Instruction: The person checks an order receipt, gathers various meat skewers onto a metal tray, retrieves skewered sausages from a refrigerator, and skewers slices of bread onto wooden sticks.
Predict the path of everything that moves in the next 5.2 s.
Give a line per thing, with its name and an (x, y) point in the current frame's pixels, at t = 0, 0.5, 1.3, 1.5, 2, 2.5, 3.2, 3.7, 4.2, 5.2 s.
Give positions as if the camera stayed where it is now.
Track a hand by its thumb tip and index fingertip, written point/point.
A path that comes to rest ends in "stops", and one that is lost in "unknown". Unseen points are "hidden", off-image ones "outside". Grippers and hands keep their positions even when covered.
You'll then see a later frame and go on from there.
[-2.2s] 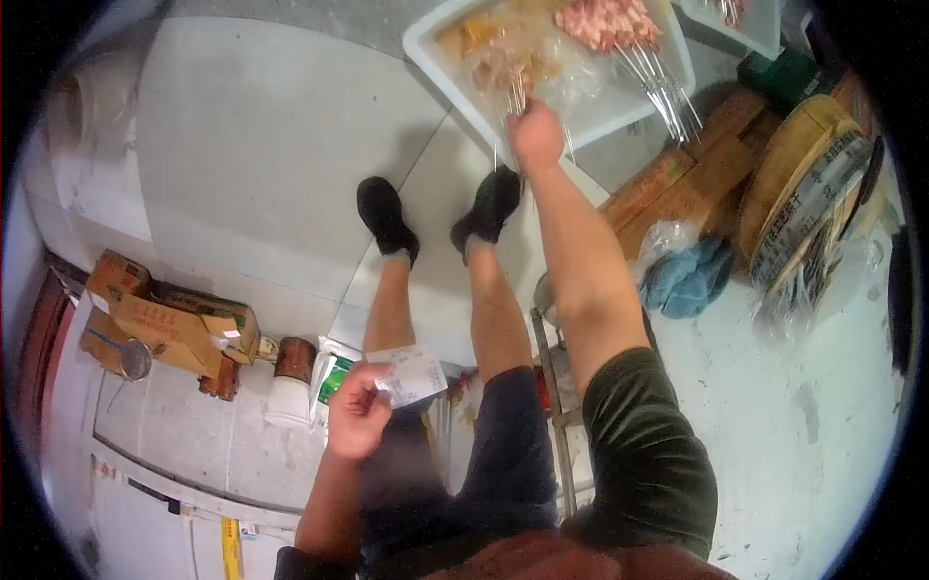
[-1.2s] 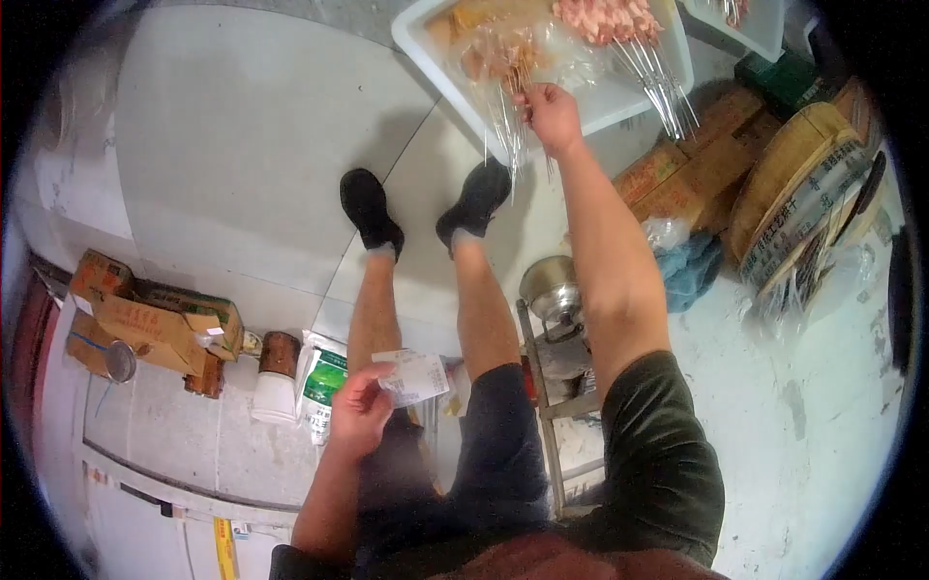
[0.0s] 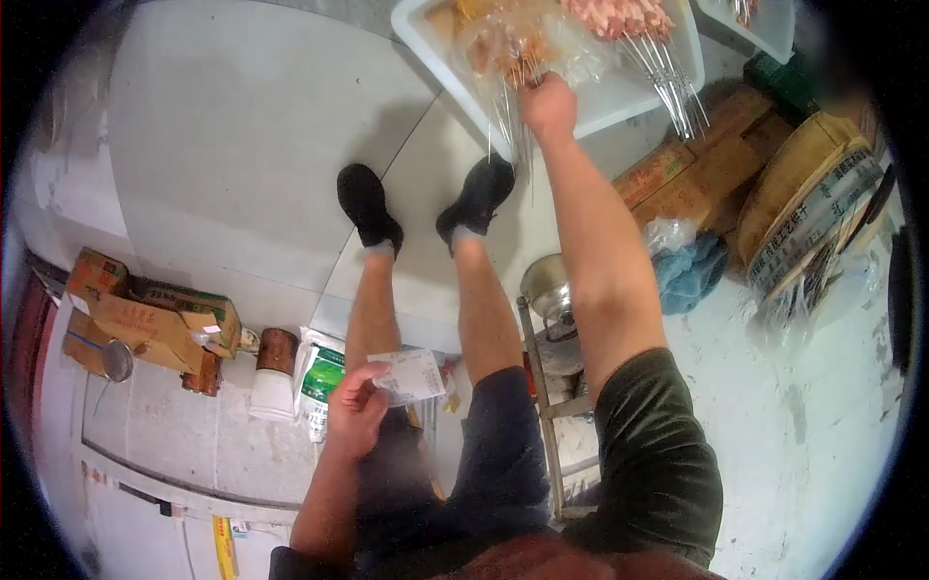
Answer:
white paper receipt: (408, 377) (414, 376) (414, 374) (411, 376) (408, 373) (397, 376) outside outside outside outside
bunch of marinated meat skewers: (524, 61) (535, 58) (529, 55) (530, 52) (533, 59) (531, 98) (670, 476) outside outside (613, 513)
left hand: (384, 395)/(385, 368) (386, 396)/(388, 371) (388, 397)/(390, 367) (386, 398)/(388, 369) (383, 390)/(384, 363) (371, 392)/(369, 368) outside unknown
right hand: (526, 86)/(539, 88) (547, 77)/(556, 77) (516, 82)/(530, 84) (521, 69)/(523, 76) (537, 85)/(533, 90) (538, 158)/(537, 171) (619, 525)/(605, 525) outside outside (582, 527)/(583, 521)

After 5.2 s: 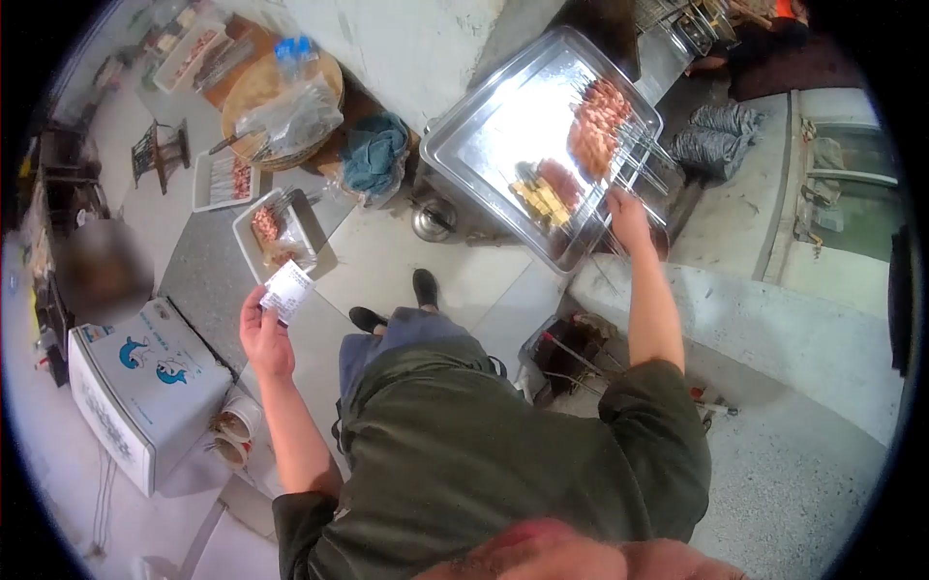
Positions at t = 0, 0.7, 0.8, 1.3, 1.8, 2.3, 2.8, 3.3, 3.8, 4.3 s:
white paper receipt: (287, 291) (238, 377) (232, 410) (223, 496) (189, 516) (173, 527) (132, 459) (129, 459) hidden hidden
bunch of marinated meat skewers: (589, 148) (564, 172) (564, 172) hidden hidden hidden hidden hidden hidden hidden
left hand: (272, 310)/(264, 288) (240, 389)/(230, 375) (237, 416)/(226, 404) (238, 500)/(228, 497) (201, 524)/(196, 522) (192, 532)/(187, 530) (240, 556)/(239, 554) (229, 555)/(229, 552) (260, 574)/(259, 575) outside
right hand: (611, 198)/(610, 196) (445, 172)/(454, 150) (307, 252)/(306, 233) (215, 502)/(211, 492) (159, 504)/(160, 501) (168, 520)/(168, 518) (129, 448)/(124, 446) (141, 463)/(131, 459) outside outside

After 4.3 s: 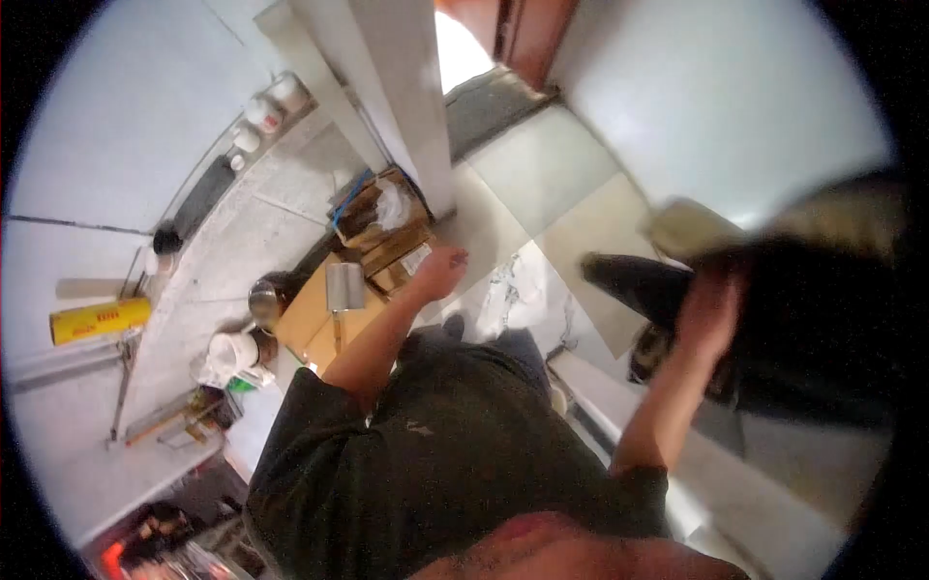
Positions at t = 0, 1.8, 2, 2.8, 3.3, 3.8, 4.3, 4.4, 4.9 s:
steel refrigerator door, left-hinged: hidden (52, 195) (52, 195) (52, 195) (38, 192) (65, 157) (54, 172) (44, 156) hidden
left hand: (461, 269)/(463, 260) outside (301, 5)/(303, 9) (118, 96)/(119, 98) (62, 142)/(59, 157) (108, 80)/(106, 98) (94, 72)/(96, 70) (74, 95)/(71, 95) unknown
right hand: (729, 264)/(730, 246) outside outside outside (170, 42)/(172, 41) (93, 118)/(94, 121) (58, 158)/(54, 165) (42, 166)/(38, 169) unknown

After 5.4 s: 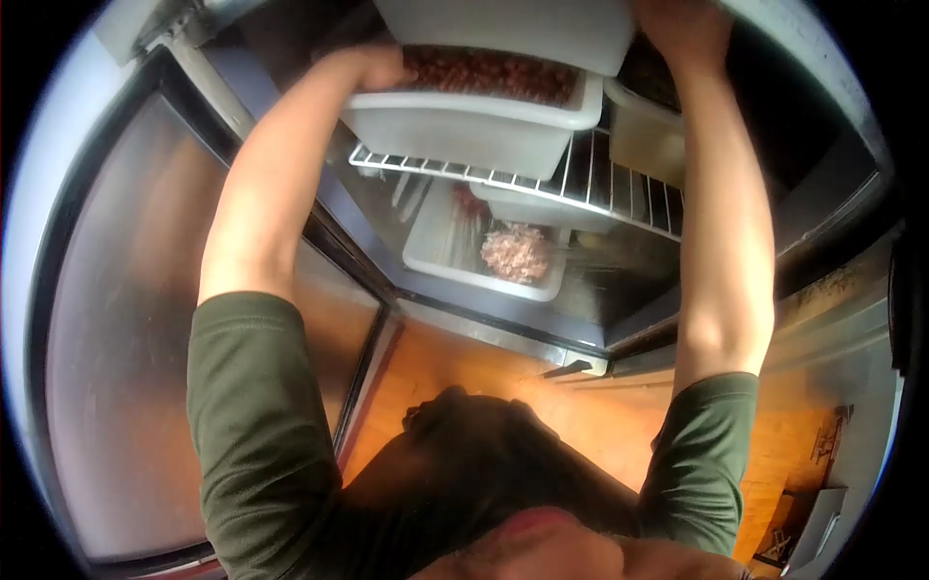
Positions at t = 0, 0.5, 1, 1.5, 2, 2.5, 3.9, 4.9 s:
steel refrigerator door, left-hinged: (138, 348) (138, 348) (138, 348) (138, 348) (138, 348) (138, 348) (190, 451) (411, 425)
steel refrigerator door, right-hinged: (813, 326) (813, 326) (813, 326) (813, 326) (807, 329) (814, 391) (814, 448) hidden
white plastic tub: (505, 29) (560, 59) (529, 47) (515, 27) (491, 70) (491, 70) (491, 70) hidden
pair of skewered sausages: hidden hidden (421, 54) (307, 102) (333, 301) (379, 376) (198, 562) outside
left hand: (420, 76)/(404, 76) (422, 72)/(414, 63) (368, 71)/(358, 76) (212, 227)/(216, 250) (334, 406)/(339, 410) (381, 444)/(386, 452) (235, 553)/(246, 543) outside
right hand: outside outside outside (591, 2)/outside (757, 329)/(810, 354) (728, 431)/(761, 445) (582, 502)/(610, 480) (444, 488)/(459, 470)

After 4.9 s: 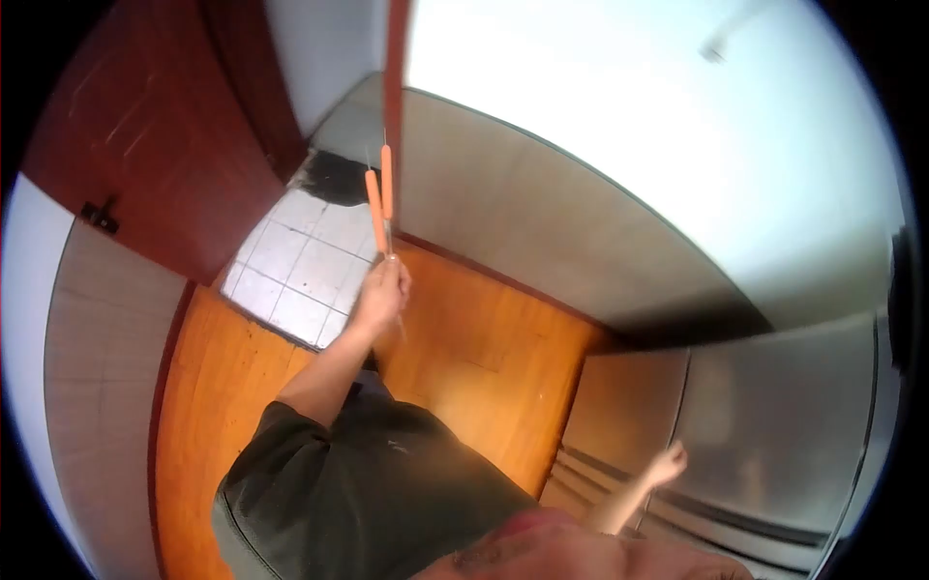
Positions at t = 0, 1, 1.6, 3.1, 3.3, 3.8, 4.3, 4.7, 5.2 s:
pair of skewered sausages: (380, 196) (283, 43) (414, 42) (636, 139) (668, 148) (689, 188) (743, 209) (741, 196) (738, 197)
left hand: (394, 255)/(403, 280) (287, 56)/(291, 64) (377, 23)/(375, 30) (620, 10)/(621, 10) (630, 52)/(628, 52) (688, 128)/(685, 128) (667, 139)/(666, 138) (703, 159)/(700, 159) (692, 160)/(690, 160)
right hand: (675, 440)/(674, 444) (298, 52)/(288, 57) (385, 40)/(387, 42) (618, 123)/(615, 126) (650, 135)/(646, 137) (679, 174)/(675, 175) (738, 203)/(735, 206) (745, 200)/(743, 203) (746, 208)/(744, 210)

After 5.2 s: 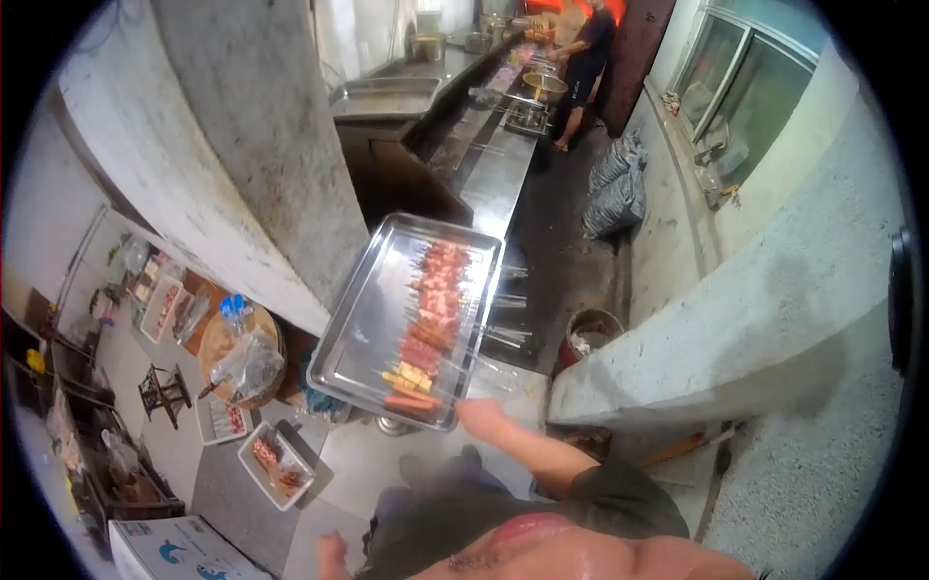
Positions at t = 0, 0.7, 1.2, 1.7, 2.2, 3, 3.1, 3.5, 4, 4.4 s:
left hand: (336, 531)/(340, 538) (343, 566)/(352, 572) outside outside outside (277, 560)/(282, 564) (273, 569)/(277, 571) outside outside outside
right hand: (465, 413)/(468, 414) (397, 104)/(436, 75) unknown

